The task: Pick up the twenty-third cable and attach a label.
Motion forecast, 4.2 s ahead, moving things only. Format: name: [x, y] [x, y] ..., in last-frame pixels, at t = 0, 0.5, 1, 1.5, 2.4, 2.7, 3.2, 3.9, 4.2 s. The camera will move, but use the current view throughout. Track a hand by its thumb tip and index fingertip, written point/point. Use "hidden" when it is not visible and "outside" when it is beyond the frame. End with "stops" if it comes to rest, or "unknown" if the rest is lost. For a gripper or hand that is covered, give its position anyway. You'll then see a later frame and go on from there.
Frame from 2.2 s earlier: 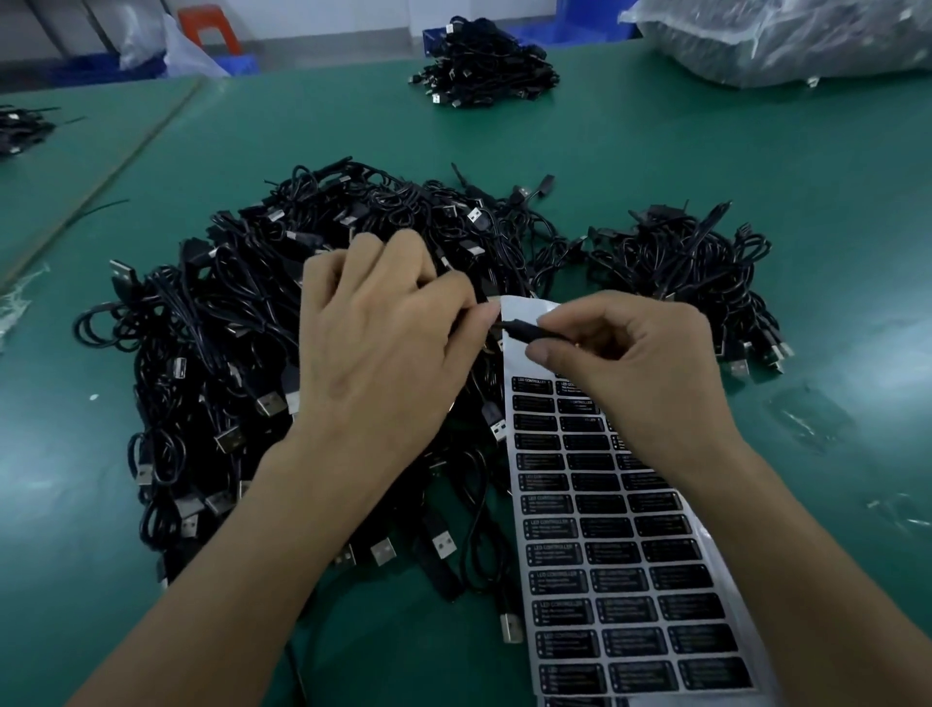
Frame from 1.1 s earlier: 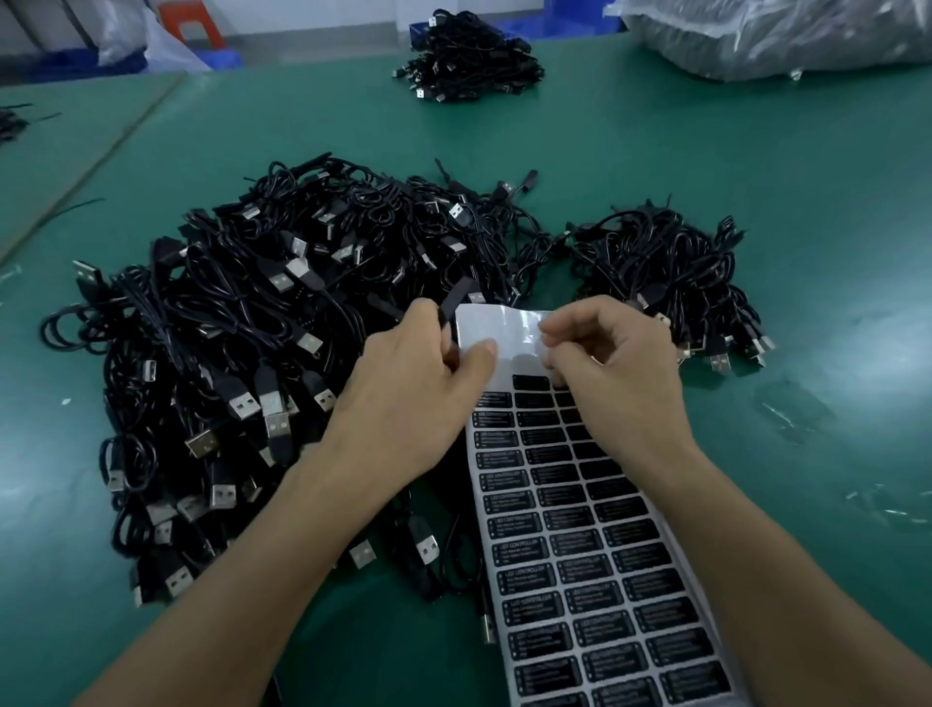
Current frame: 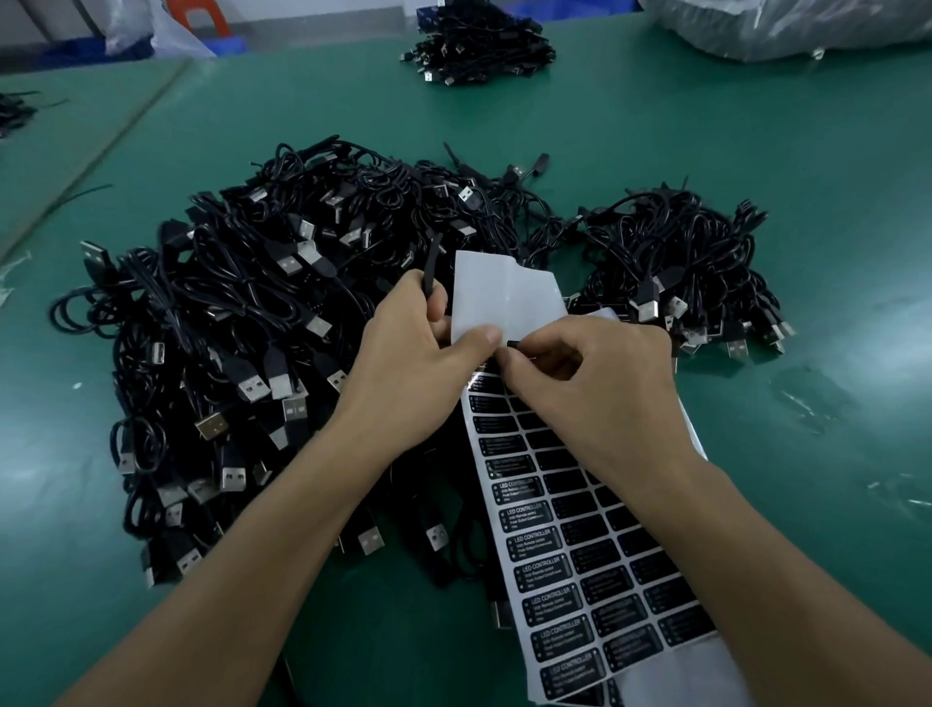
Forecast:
black USB cable: [430, 271] [429, 274] [426, 271] [436, 276] [445, 285] [494, 282] [523, 319] [514, 316] [514, 317]
sheet of black labels: [568, 474] [566, 477] [559, 488] [563, 489] [560, 502] stops
small black label: [511, 347] [508, 355] [513, 334] [519, 308] [541, 301] [574, 218] [574, 236] [519, 304] [520, 304]
left hand: [495, 325]/[446, 316] [496, 325]/[451, 314] [498, 339]/[431, 320] [506, 307]/[438, 319] [432, 248]/[476, 331] [492, 295]/[504, 321] [515, 326]/[532, 344] [516, 335]/[528, 315] [523, 342]/[529, 321]
right hand: [497, 341]/[510, 359] [513, 345]/[507, 367] [586, 306]/[574, 321] [515, 332]/[507, 335] [545, 301]/[544, 305] [552, 287]/[583, 223] [538, 300]/[582, 238] [533, 307]/[523, 309] [535, 303]/[527, 305]

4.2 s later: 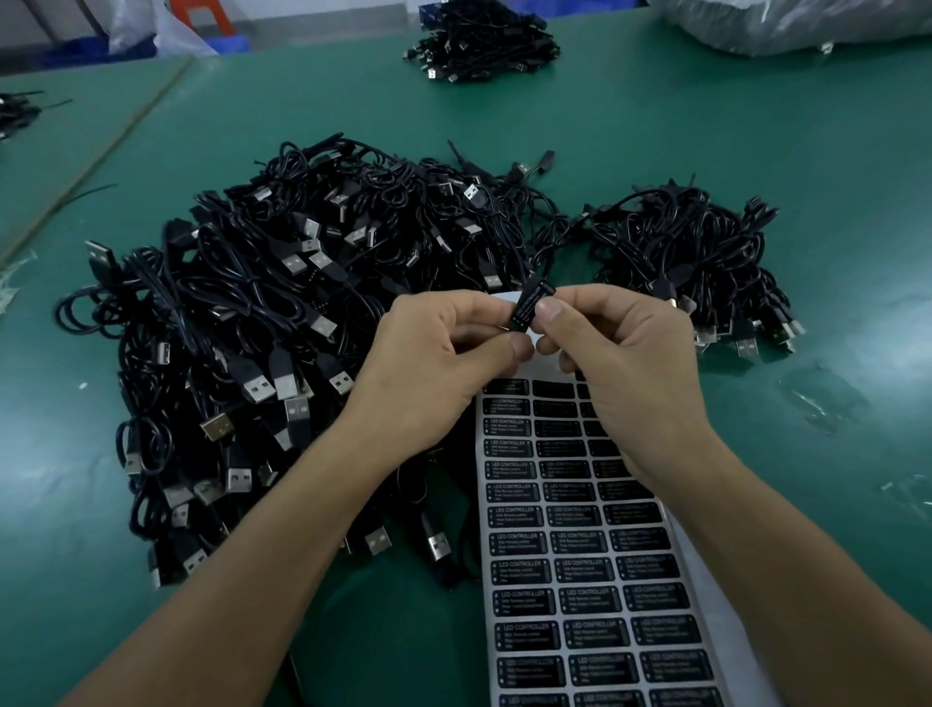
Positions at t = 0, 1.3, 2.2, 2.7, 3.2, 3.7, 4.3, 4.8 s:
black USB cable: [521, 316] [525, 322] [520, 317] [529, 310] [528, 320] [531, 312] [489, 346] [543, 307]
small black label: [532, 305] [533, 311] [529, 308] [538, 303] [533, 314] [537, 304] [475, 182] [603, 211]
left hand: [530, 342]/[537, 320] [532, 348]/[533, 330] [514, 334]/[520, 341] [526, 331]/[532, 335] [536, 330]/[525, 348] [522, 326]/[527, 342] [488, 217]/[513, 263] [421, 226]/[441, 236]
right hand: [542, 303]/[535, 305] [536, 306]/[535, 309] [527, 319]/[528, 313] [521, 315]/[537, 294] [539, 300]/[528, 324] [560, 283]/[546, 289] [478, 358]/[510, 329] [586, 256]/[575, 281]

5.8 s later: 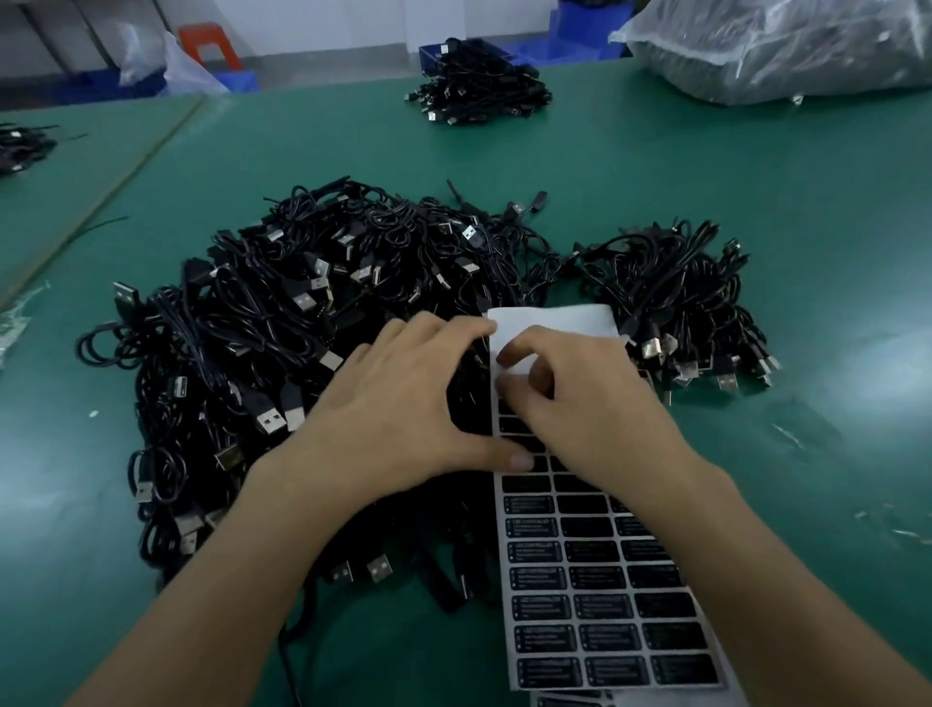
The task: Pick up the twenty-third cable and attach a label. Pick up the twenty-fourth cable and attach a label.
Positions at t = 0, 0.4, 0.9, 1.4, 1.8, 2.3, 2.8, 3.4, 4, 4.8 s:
black USB cable: hidden [445, 390] [452, 392] [459, 324] [411, 369] [428, 301] [459, 323] [395, 298] [400, 299] [418, 296]
sheet of black labels: [585, 503] [591, 513] [592, 513] [599, 512] [599, 512] [599, 511] [586, 502] [531, 495] [518, 489] [520, 497]
small black label: [581, 399] [581, 399] [581, 399] [581, 399] [581, 399] [581, 399] [581, 399] [520, 377] [523, 363] [525, 372]
left hand: [541, 465]/[502, 319] [495, 446]/[454, 368] [450, 317]/[471, 312] [438, 290]/[425, 249] [397, 252]/[449, 279] [443, 281]/[485, 301] [512, 372]/[454, 370] [487, 359]/[449, 333] [470, 367]/[468, 315] [485, 362]/[468, 305]
right hand: [499, 372]/[495, 359] [519, 387]/[527, 329] [507, 382]/[505, 372] [515, 373]/[483, 384] [475, 418]/[472, 422] [536, 372]/[565, 312] [517, 391]/[533, 330] [502, 384]/[523, 346] [517, 364]/[520, 364] [530, 366]/[529, 397]

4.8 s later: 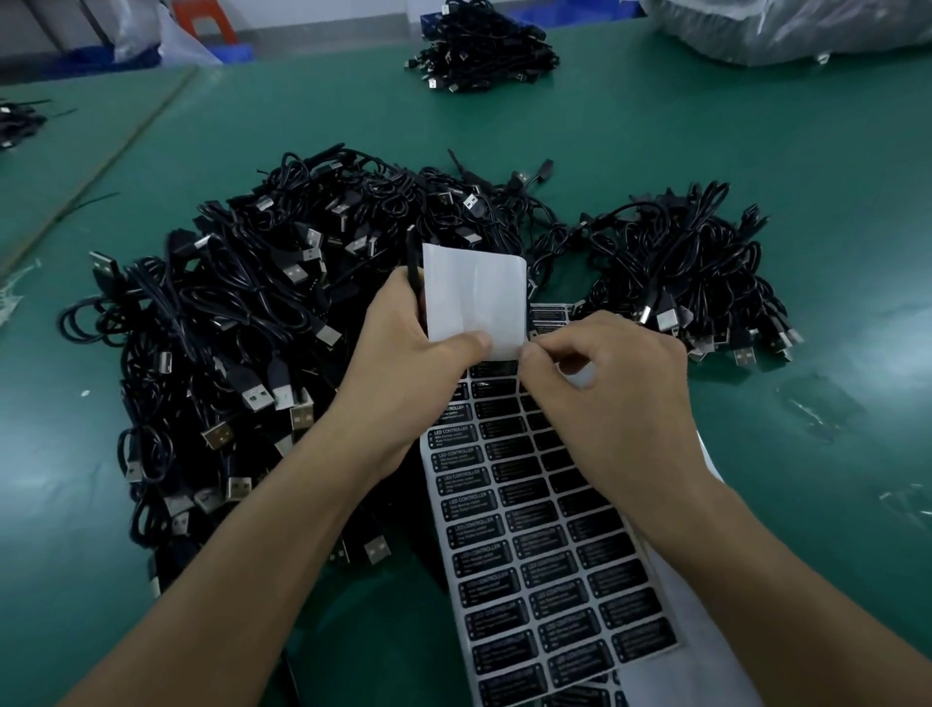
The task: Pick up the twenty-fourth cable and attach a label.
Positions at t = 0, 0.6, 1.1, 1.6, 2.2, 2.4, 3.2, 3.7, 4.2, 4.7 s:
black USB cable: [414, 268] [388, 254] [414, 267] [434, 277] [498, 301] [521, 309] [506, 309] [519, 328] stops
sheet of black labels: [521, 478] [528, 492] [527, 498] [526, 499] [534, 497] [535, 492] [539, 499] stops
small black label: [527, 347] [549, 303] [503, 317] [518, 324] [550, 281] [582, 235] [529, 298] [529, 309] stops
left hand: [485, 338]/[467, 278] [492, 304]/[417, 287] [492, 321]/[437, 307] [500, 335]/[448, 317] [473, 303]/[492, 338] [499, 307]/[522, 331] [494, 324]/[517, 334] [522, 340]/[528, 337] [523, 336]/[517, 343] [522, 338]/[520, 344]
right hand: [532, 341]/[531, 375] [580, 296]/[567, 309] [508, 343]/[513, 334] [524, 332]/[525, 333] [560, 310]/[568, 281] [543, 307]/[591, 238] [539, 307]/[535, 306] [539, 310]/[536, 310] [535, 313]/[529, 315] [537, 316]/[531, 318]

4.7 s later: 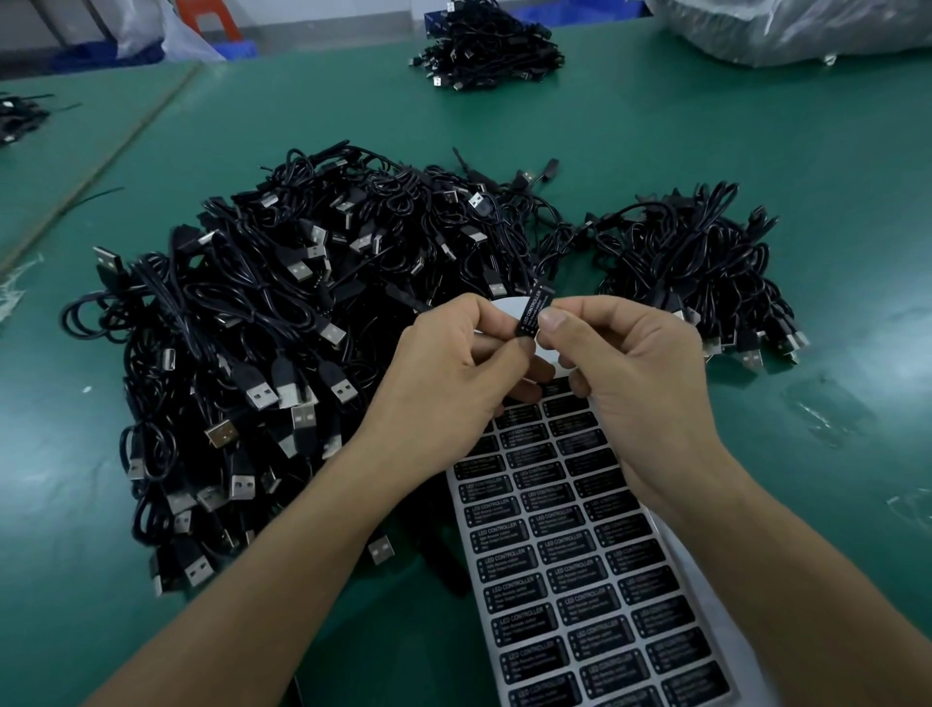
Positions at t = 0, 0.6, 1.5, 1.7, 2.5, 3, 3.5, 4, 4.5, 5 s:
black USB cable: [527, 325] [528, 326] [528, 328] [529, 328] [528, 331] [530, 336] [547, 326] [485, 278] [437, 384] [421, 375]
small black label: [534, 311] [536, 312] [535, 315] [536, 313] [543, 315] [549, 311] [551, 320] [488, 271] [392, 241] [484, 211]
left hand: [529, 338]/[527, 344] [533, 337]/[528, 346] [535, 335]/[528, 346] [537, 335]/[531, 346] [532, 340]/[527, 357] [533, 346]/[527, 361] [553, 336]/[532, 371] [495, 287]/[502, 311] [423, 208]/[440, 276] [346, 197]/[420, 277]
right hand: [544, 316]/[538, 318] [545, 316]/[539, 323] [543, 317]/[537, 323] [544, 318]/[540, 321] [536, 323]/[547, 328] [538, 316]/[553, 313] [561, 294]/[543, 342] [512, 326]/[507, 353] [434, 424]/[452, 405] [404, 473]/[409, 457]

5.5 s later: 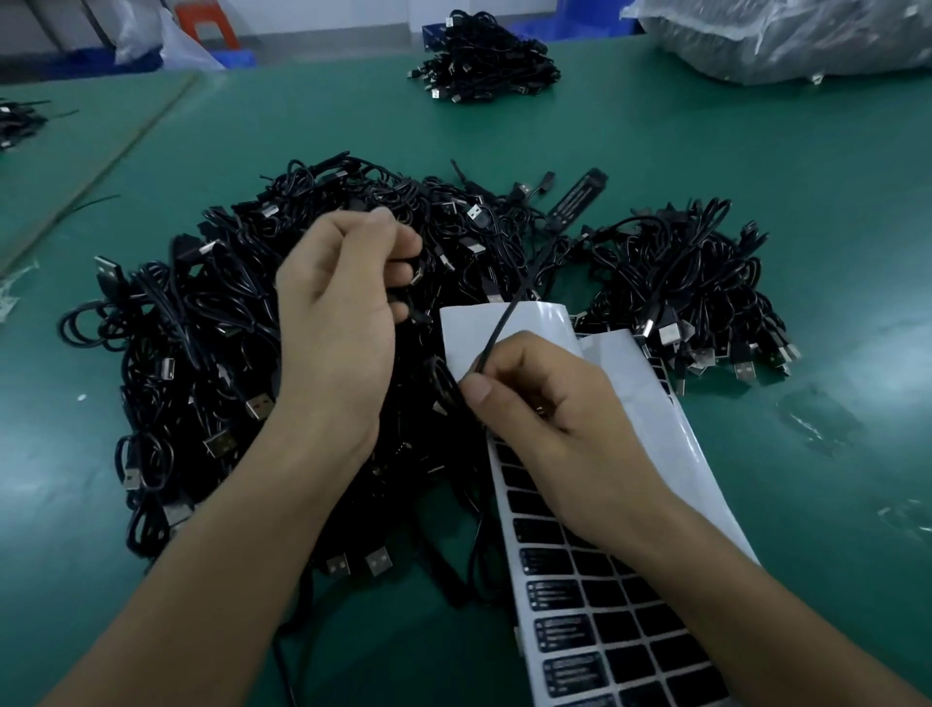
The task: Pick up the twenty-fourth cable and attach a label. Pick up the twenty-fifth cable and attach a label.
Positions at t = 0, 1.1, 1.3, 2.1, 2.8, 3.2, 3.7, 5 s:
black USB cable: hidden hidden hidden hidden hidden [409, 350] [524, 379] [475, 323]
sheet of black labels: [565, 510] [619, 481] [618, 485] [612, 504] stops
left hand: [376, 216]/[413, 241] [590, 448]/[536, 318] [569, 407]/[535, 318] [354, 347]/[372, 289] [493, 342]/[525, 333] [438, 335]/[372, 303] [548, 291]/[504, 333] [471, 309]/[485, 341]
right hand: [468, 380]/[478, 408] [681, 199]/[703, 176] [597, 231]/[586, 234] [529, 374]/[522, 378] [544, 327]/[543, 402] [532, 358]/[522, 388] [545, 332]/[547, 403] [575, 322]/[553, 324]

